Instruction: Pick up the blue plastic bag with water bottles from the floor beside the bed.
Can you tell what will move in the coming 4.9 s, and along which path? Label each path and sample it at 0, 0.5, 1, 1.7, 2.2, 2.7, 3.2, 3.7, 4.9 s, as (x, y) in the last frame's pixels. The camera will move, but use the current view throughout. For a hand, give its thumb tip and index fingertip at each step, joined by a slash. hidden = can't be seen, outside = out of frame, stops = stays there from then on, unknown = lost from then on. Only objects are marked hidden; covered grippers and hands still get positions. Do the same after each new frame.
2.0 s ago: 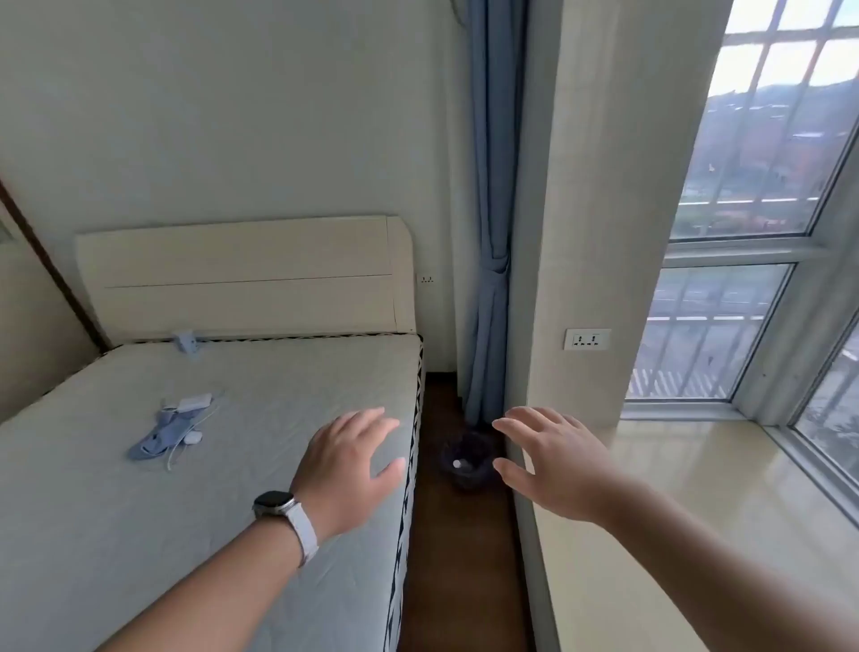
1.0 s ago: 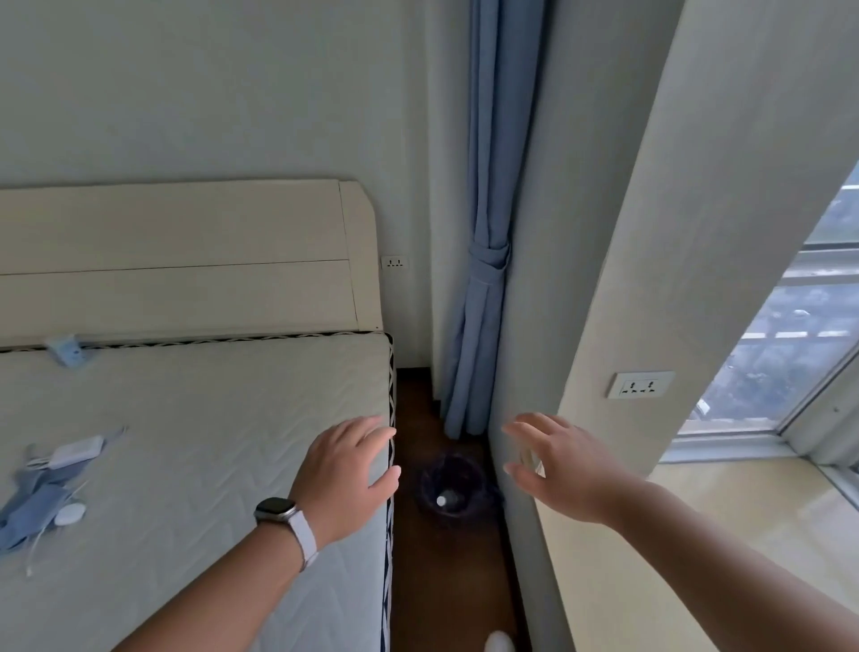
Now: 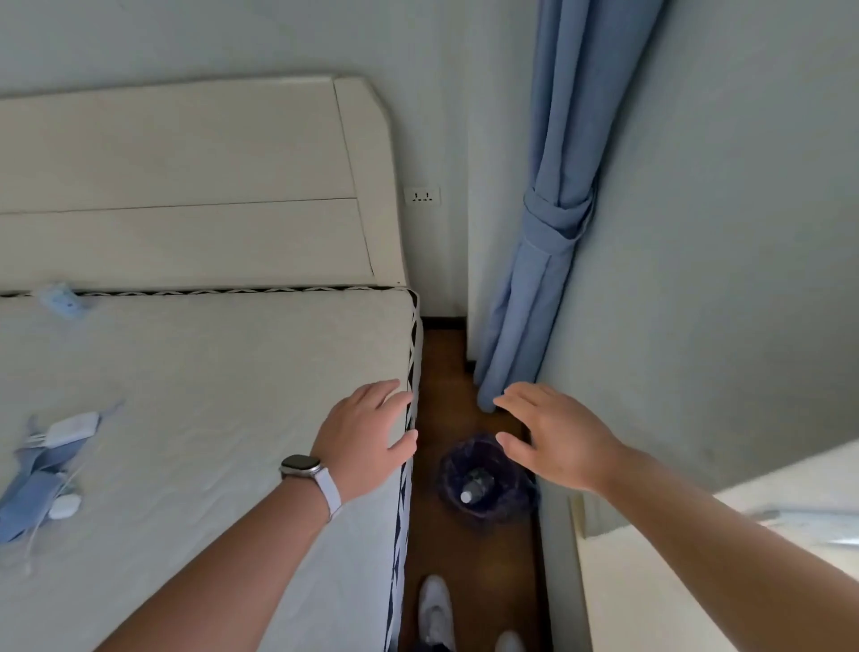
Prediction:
blue plastic bag with water bottles: (486, 480) (486, 480) (486, 480) (484, 481) (483, 482) (484, 468) (485, 456) (477, 480) (479, 456)
left hand: (409, 432)/(407, 400) (432, 409)/(432, 389) (463, 450)/(462, 437) (455, 461)/(454, 460) (451, 461)/(452, 459) (453, 455)/(452, 454) (451, 446)/(452, 453) (443, 451)/(442, 455) (443, 435)/(446, 443)
right hand: (498, 432)/(495, 393) (488, 412)/(492, 395) (493, 455)/(502, 446) (502, 483)/(510, 486) (520, 488)/(520, 493) (511, 469)/(512, 475) (514, 462)/(515, 466) (518, 473)/(516, 471) (530, 439)/(528, 440)

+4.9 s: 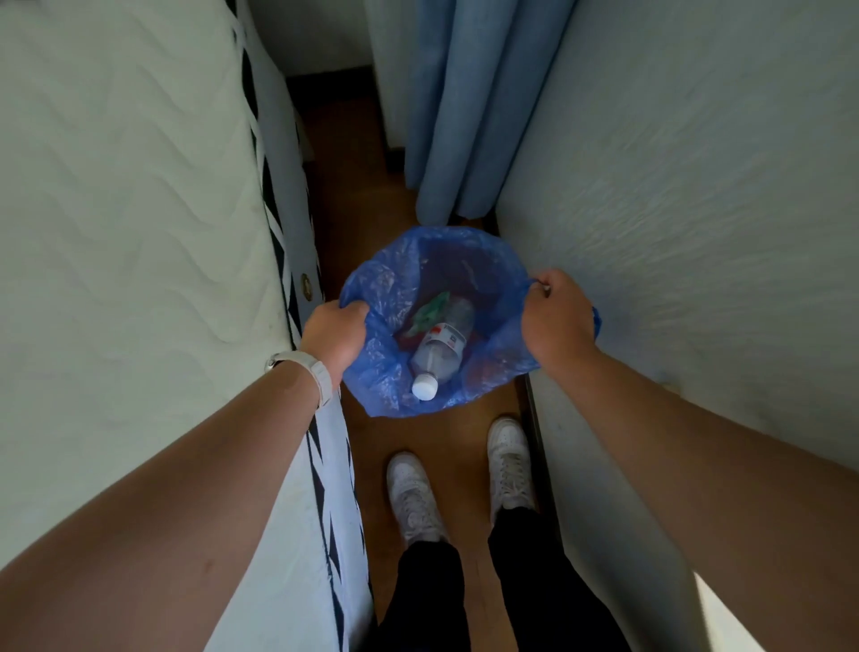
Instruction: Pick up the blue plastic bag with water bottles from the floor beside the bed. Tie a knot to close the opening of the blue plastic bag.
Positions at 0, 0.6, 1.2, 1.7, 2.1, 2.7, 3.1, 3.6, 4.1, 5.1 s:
blue plastic bag with water bottles: (440, 320) (426, 338) (319, 398) (182, 346) hidden hidden hidden hidden hidden hidden
left hand: (363, 305)/(372, 320) (312, 269)/(307, 292) unknown
right hand: (542, 279)/(533, 278) (576, 259)/(574, 258) (462, 346)/(483, 303) (634, 130)/(628, 200) unknown

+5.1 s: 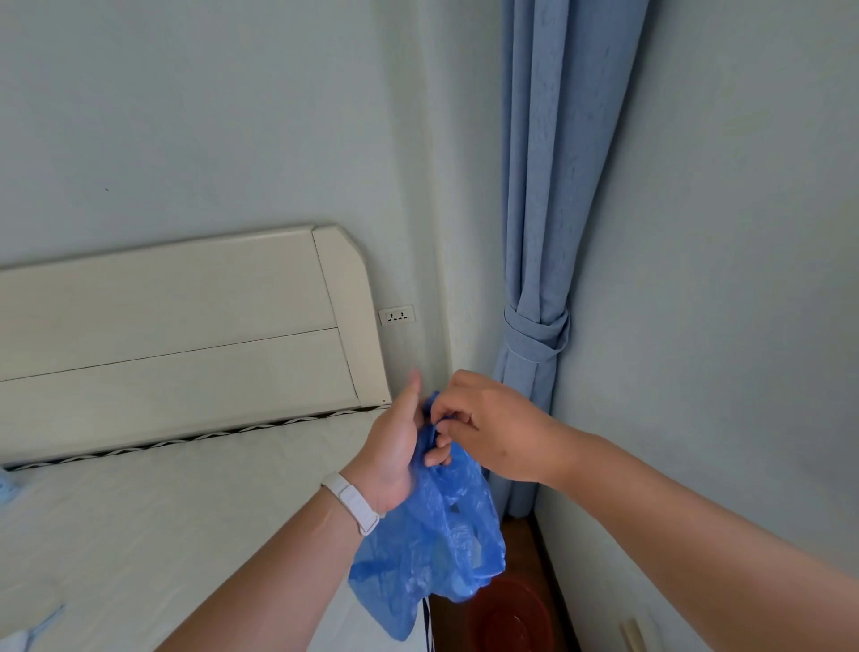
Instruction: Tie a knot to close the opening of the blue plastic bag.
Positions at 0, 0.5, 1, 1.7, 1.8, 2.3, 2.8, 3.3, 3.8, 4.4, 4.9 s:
blue plastic bag with water bottles: (432, 524) (430, 516) (453, 543) (452, 511) (446, 519) (459, 516) (458, 484) (456, 488) (461, 470) (455, 485) (439, 484)
left hand: (425, 368)/(453, 425) (457, 438)/(422, 430) (445, 435)/(414, 429) (455, 421)/(461, 426) (456, 420)/(448, 434) (444, 395)/(461, 413) (416, 403)/(428, 414) (363, 435)/(374, 444) (391, 391)/(401, 405) (454, 389)/(454, 374) (441, 375)/(448, 372)
right hand: (440, 419)/(433, 426) (452, 381)/(451, 385) (433, 397)/(429, 401) (465, 426)/(484, 433) (465, 410)/(469, 426) (457, 410)/(468, 429) (476, 381)/(486, 406) (535, 402)/(540, 419) (512, 394)/(535, 408) (447, 369)/(452, 382) (466, 394)/(470, 382)

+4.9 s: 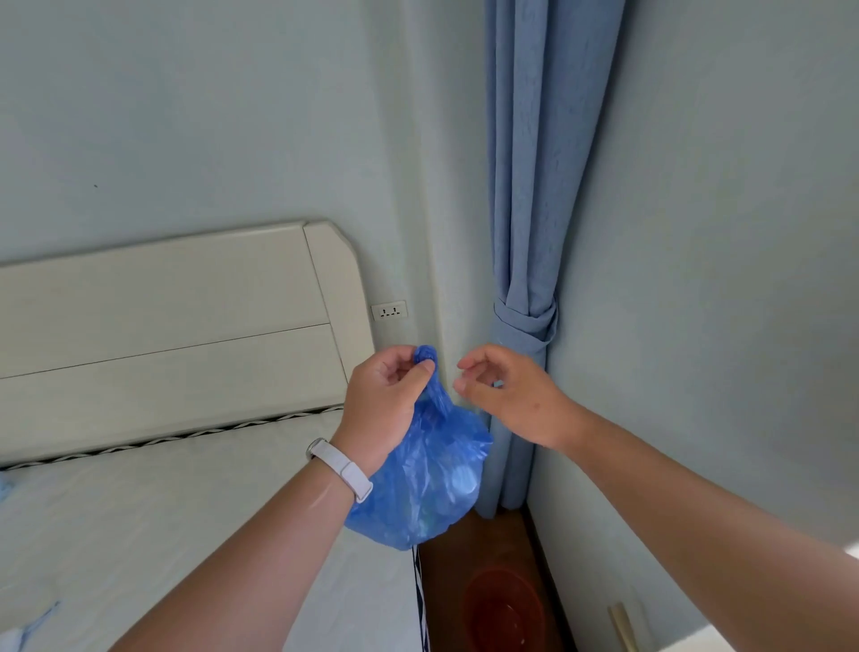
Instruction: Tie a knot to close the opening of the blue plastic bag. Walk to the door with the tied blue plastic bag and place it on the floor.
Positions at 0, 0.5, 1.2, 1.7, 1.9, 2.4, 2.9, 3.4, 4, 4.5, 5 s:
blue plastic bag with water bottles: (427, 468) (432, 461) (489, 558) outside outside hidden hidden hidden hidden hidden hidden
left hand: (428, 364)/(436, 360) (445, 367)/(447, 364) (501, 443)/(495, 432) outside outside unknown
right hand: (453, 382)/(457, 370) (431, 468)/(443, 405) (490, 537)/(481, 475) outside/(385, 646) outside unknown

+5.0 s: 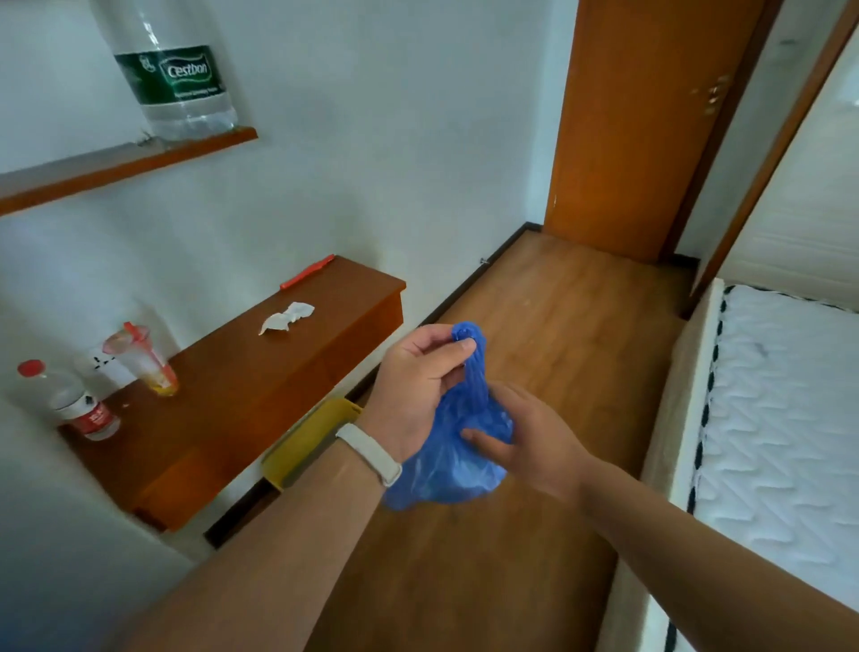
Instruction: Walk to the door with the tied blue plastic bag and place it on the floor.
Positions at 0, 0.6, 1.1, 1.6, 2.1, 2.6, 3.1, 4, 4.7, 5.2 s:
blue plastic bag with water bottles: (451, 442) (471, 335) (534, 243) (545, 206) (547, 157) (583, 141) (605, 113) (591, 100) (585, 107) (571, 141)
left hand: (467, 346)/(474, 334) (494, 262)/(501, 254) (555, 189)/(562, 181) (564, 162)/(569, 159) (568, 120)/(572, 116) (602, 109)/(607, 108) (622, 83)/(626, 81) (603, 78)/(605, 77) (589, 94)/(590, 93) (571, 131)/(573, 128)
right hand: (462, 431)/(462, 395) (483, 332)/(490, 310) (543, 244)/(546, 232) (554, 205)/(562, 198) (555, 157)/(563, 154) (588, 142)/(594, 140) (611, 111)/(613, 110) (596, 101)/(599, 101) (587, 110)/(586, 112) (570, 145)/(570, 147)

